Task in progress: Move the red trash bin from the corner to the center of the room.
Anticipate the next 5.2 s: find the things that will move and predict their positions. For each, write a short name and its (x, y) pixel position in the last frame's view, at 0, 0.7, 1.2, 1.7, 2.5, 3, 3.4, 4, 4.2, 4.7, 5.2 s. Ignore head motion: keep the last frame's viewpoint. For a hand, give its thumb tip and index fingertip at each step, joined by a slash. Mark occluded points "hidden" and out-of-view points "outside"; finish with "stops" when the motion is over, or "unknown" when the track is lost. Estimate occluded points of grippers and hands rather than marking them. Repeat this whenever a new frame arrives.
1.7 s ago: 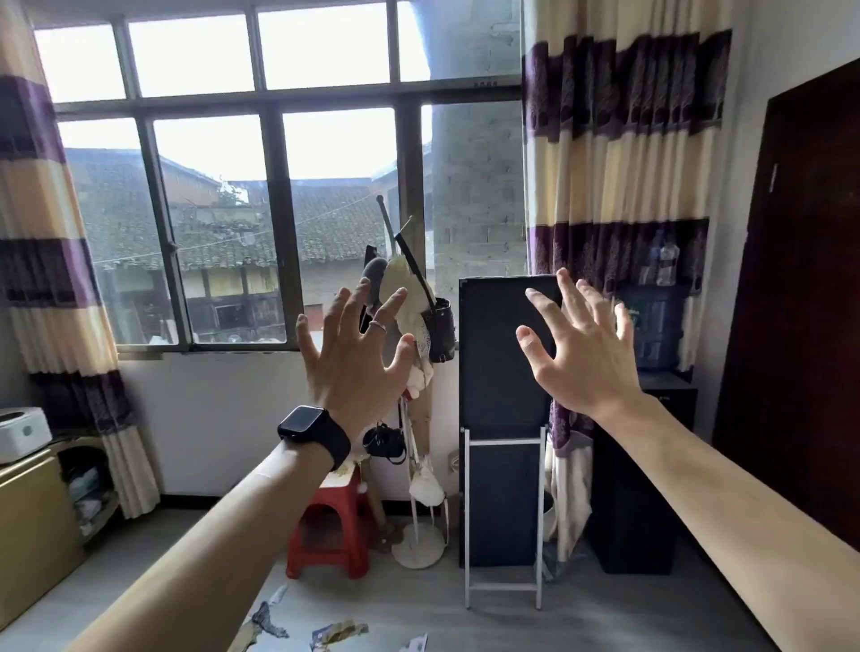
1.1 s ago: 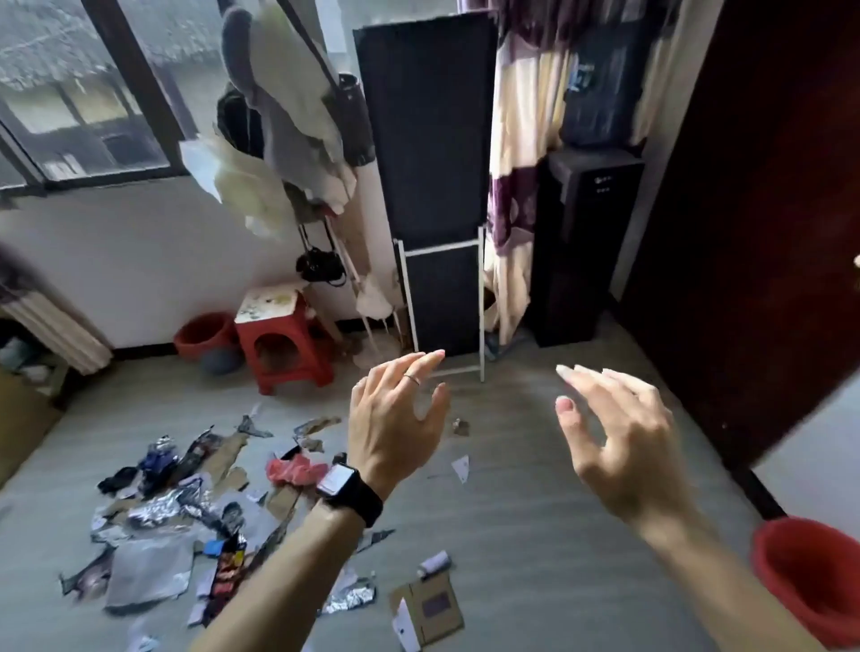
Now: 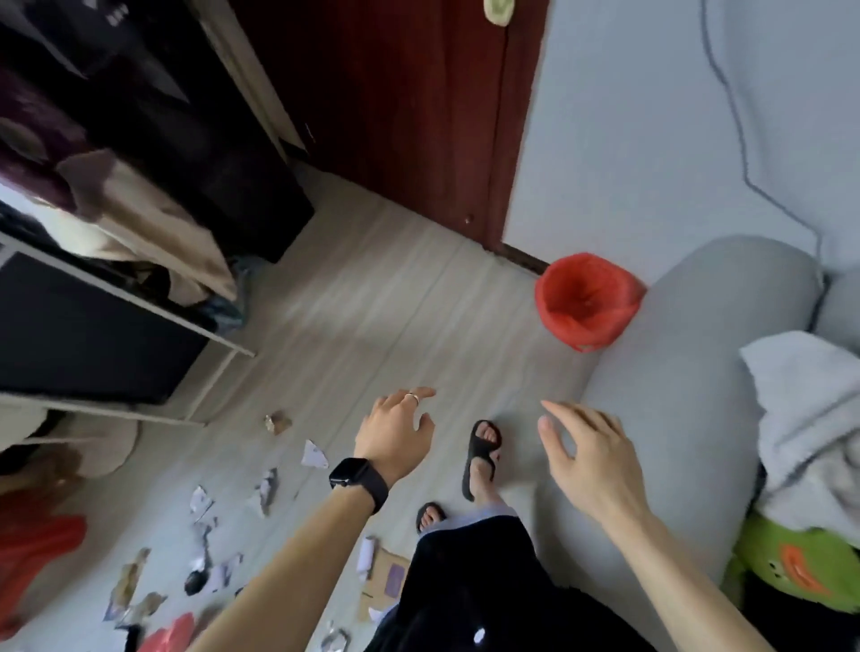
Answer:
red-lined trash bin: (587, 301) (587, 301) (596, 297) (581, 303) (520, 200) (343, 317) (223, 597) outside outside outside outside
left hand: (424, 414)/(433, 389) (567, 246)/(575, 235) (578, 233)/(604, 211) (567, 228)/(597, 212) (465, 127)/(448, 115) (232, 371)/(239, 369) outside outside outside outside unknown
right hand: (548, 423)/(546, 406) (625, 286)/(623, 289) (586, 322)/(595, 343) (573, 324)/(575, 335) (590, 193)/(594, 185) (402, 267)/(395, 255) (242, 524)/(226, 514) outside outside outside outside

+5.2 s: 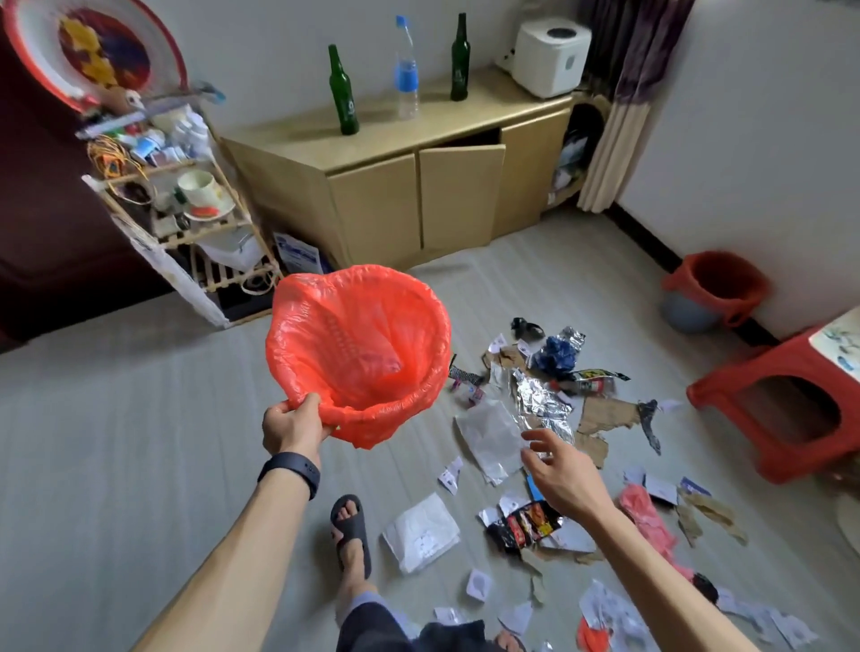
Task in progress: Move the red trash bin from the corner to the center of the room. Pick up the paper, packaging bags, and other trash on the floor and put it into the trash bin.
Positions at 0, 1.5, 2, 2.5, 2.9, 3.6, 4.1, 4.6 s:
red-lined trash bin: (359, 352) (393, 369) (390, 377) stops
white padded mailer: (422, 532) (422, 532) (422, 532) (430, 485) (426, 471) (398, 416) (399, 425) (402, 432)
left hand: (317, 400)/(309, 401) (375, 393)/(370, 393) (371, 418)/(376, 423) (416, 460)/(409, 453) (415, 454)/(412, 448) (386, 396)/(377, 396) (385, 432)/(389, 400) (389, 428)/(385, 421)
right hand: (520, 447)/(519, 434) (427, 436)/(431, 434) (414, 462)/(421, 452) (425, 451)/(436, 439) (428, 448)/(440, 447) (414, 421)/(432, 395) (414, 434)/(423, 409) (423, 429)/(429, 421)

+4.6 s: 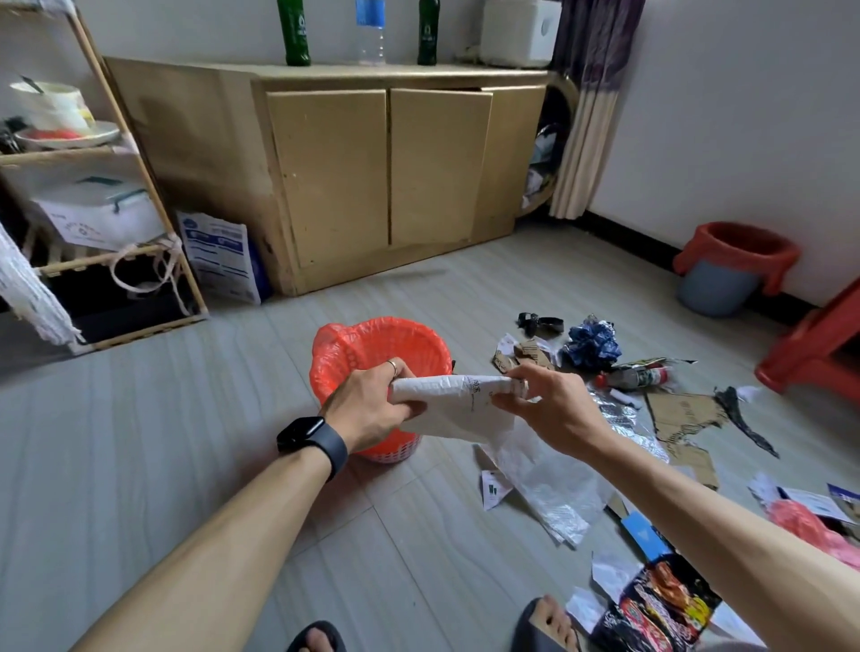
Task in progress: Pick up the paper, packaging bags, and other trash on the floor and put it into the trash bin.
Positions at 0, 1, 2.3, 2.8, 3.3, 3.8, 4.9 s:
white padded mailer: (457, 403) (385, 367) (377, 442) (390, 445) stops
small white label scrap: (494, 488) (494, 488) (494, 488) (494, 488) (494, 488) (491, 493) (483, 555)
torn white paper piece: (611, 574) (611, 574) (611, 574) (611, 574) (611, 574) (611, 574) (572, 543)
left hand: (422, 405)/(411, 390) (365, 392)/(375, 363) (391, 467)/(387, 469) (396, 435)/(400, 437) (506, 458)/(510, 462) (494, 505)/(508, 480) (480, 555)/(499, 530)
right hand: (497, 398)/(504, 384) (411, 416)/(416, 377) (425, 460)/(427, 457) (429, 480)/(421, 451) (548, 524)/(556, 502) (578, 605)/(604, 544) (577, 543)/(574, 527)

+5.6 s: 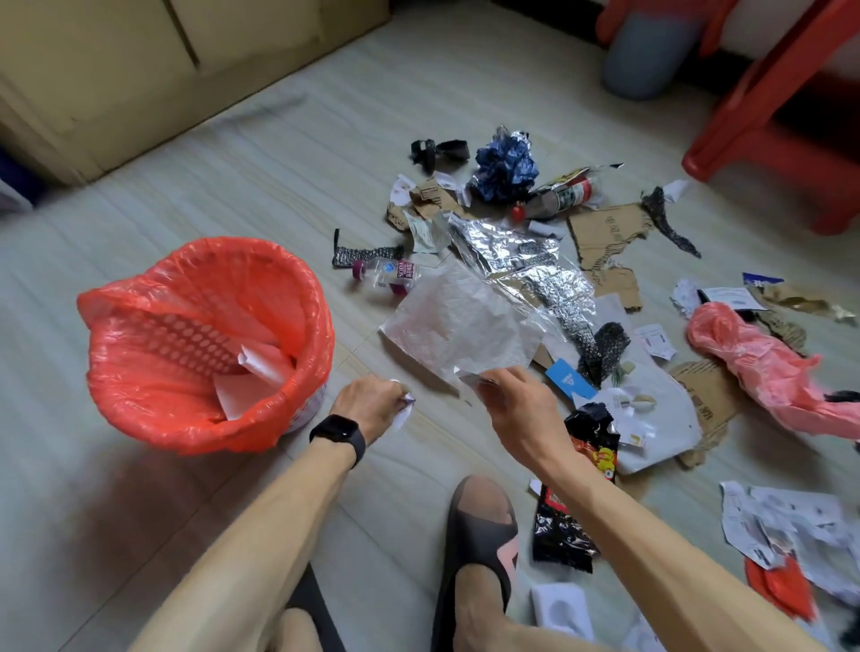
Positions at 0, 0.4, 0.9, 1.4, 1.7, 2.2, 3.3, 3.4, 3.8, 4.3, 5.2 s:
red-lined trash bin: (208, 344) (208, 344) (208, 344) (294, 367) (309, 380) stops
small white label scrap: (402, 410) (281, 312) hidden hidden hidden hidden hidden hidden hidden hidden hidden
torn white paper piece: (473, 383) (372, 293) (209, 302) hidden hidden hidden hidden hidden hidden hidden hidden
black and red snack wrapper: (575, 484) (575, 484) (575, 484) (575, 484) (575, 484) (575, 484) (589, 500) (593, 500) (618, 394) (370, 304) (321, 400)
white paper scrap: (518, 455) (518, 455) (518, 455) (518, 455) (518, 455) (518, 455) (517, 456) (517, 452) (567, 379) (297, 346) hidden
left hand: (407, 396)/(406, 393) (282, 299)/(288, 291) (177, 379)/(189, 353) (238, 422)/(246, 387) (316, 403)/(319, 360) (545, 461)/(557, 419) (482, 489)/(496, 483) (499, 468)/(509, 473) (539, 375)/(529, 378) (255, 349)/(296, 327) (313, 431)/(338, 373)
right hand: (477, 383)/(477, 380) (379, 302)/(389, 307) (240, 318)/(269, 256) (369, 387)/(381, 364) (427, 400)/(452, 364) (635, 501)/(653, 475) (586, 520)/(583, 492) (592, 510)/(585, 491) (620, 411)/(615, 390) (384, 320)/(374, 314) (359, 381)/(356, 337)

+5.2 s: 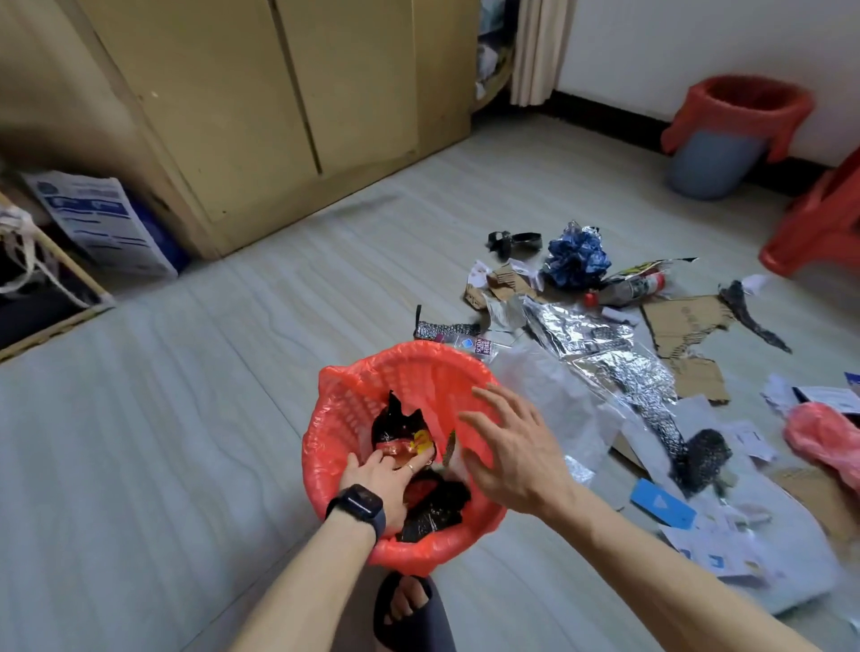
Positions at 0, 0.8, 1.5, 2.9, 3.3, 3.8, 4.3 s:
black and red snack wrapper: (414, 470) (410, 495) (407, 482) stops
square white paper piece: outside outside outside (663, 594) (625, 558) (644, 573) (609, 543)
pointed white paper scrap: outside outside outside outside (727, 630) (758, 594) (680, 537)
blue card tag: (662, 504) (662, 504) (662, 504) (662, 504) (662, 504) (662, 504) (636, 500)
white leaflet with colored print: (712, 551) (712, 551) (712, 551) (712, 551) (712, 551) (712, 551) (668, 543)
left hand: (407, 500)/(433, 446) (435, 493)/(408, 444) (597, 464)/(597, 456) (655, 590)/(638, 558) (619, 553)/(602, 522) (635, 569)/(620, 534) (602, 540)/(589, 508)
right hand: (463, 456)/(459, 414) (493, 438)/(496, 379) (679, 533)/(699, 503) outside outside/(758, 627) (758, 612)/(754, 621) (673, 556)/(706, 539)

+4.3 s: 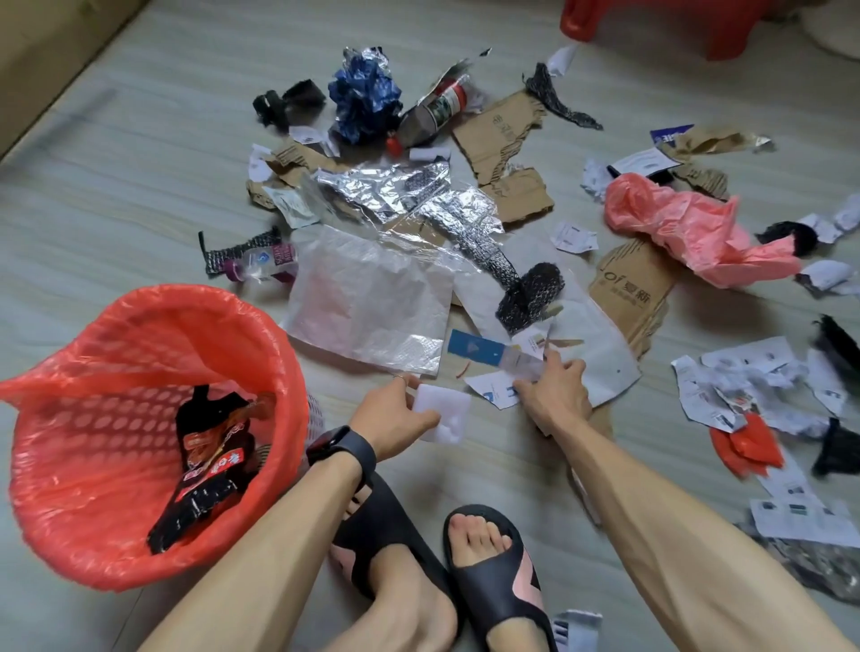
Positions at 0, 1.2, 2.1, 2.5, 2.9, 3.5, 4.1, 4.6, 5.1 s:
square white paper piece: (441, 413) (54, 539) hidden hidden hidden hidden hidden hidden hidden
pointed white paper scrap: (521, 363) (31, 542) hidden hidden hidden hidden hidden hidden hidden
blue card tag: (476, 348) (95, 479) hidden hidden hidden hidden hidden hidden hidden
white leaflet with colored print: (508, 376) (141, 500) hidden hidden hidden hidden hidden hidden hidden
white paper scrap with black marks: (576, 630) (576, 630) (576, 630) outside (592, 567) (599, 524) (592, 529) (593, 528) (594, 513)
angular white paper scrap: (704, 634) (704, 634) (704, 634) (707, 623) (698, 598) (764, 523) hidden hidden hidden
triangular printed paper scrap: hidden hidden hidden (590, 476) (590, 476) (599, 500) (588, 519) (588, 519) (597, 506)
torn white paper with green print: (802, 520) (802, 520) (802, 520) (802, 520) (802, 520) (820, 519) (800, 495) (775, 486) (805, 480)
silver foil strip: (813, 565) (813, 565) (813, 565) (813, 565) (813, 565) (813, 565) (813, 565) (813, 565) (734, 506)
left hand: (436, 411)/(423, 383) (55, 486)/(13, 455) (649, 534)/(635, 510) (600, 651)/(590, 602) (578, 556)/(587, 545) (547, 530)/(570, 514) (572, 508)/(591, 492) (586, 483)/(601, 479) (593, 484)/(588, 481)
right hand: (520, 382)/(547, 351) (166, 462)/(201, 397) (721, 584)/(720, 545) (687, 651)/(735, 625) (688, 598)/(696, 607) (745, 528)/(771, 523) (756, 496)/outside (779, 500)/(825, 510) (807, 488)/(804, 500)

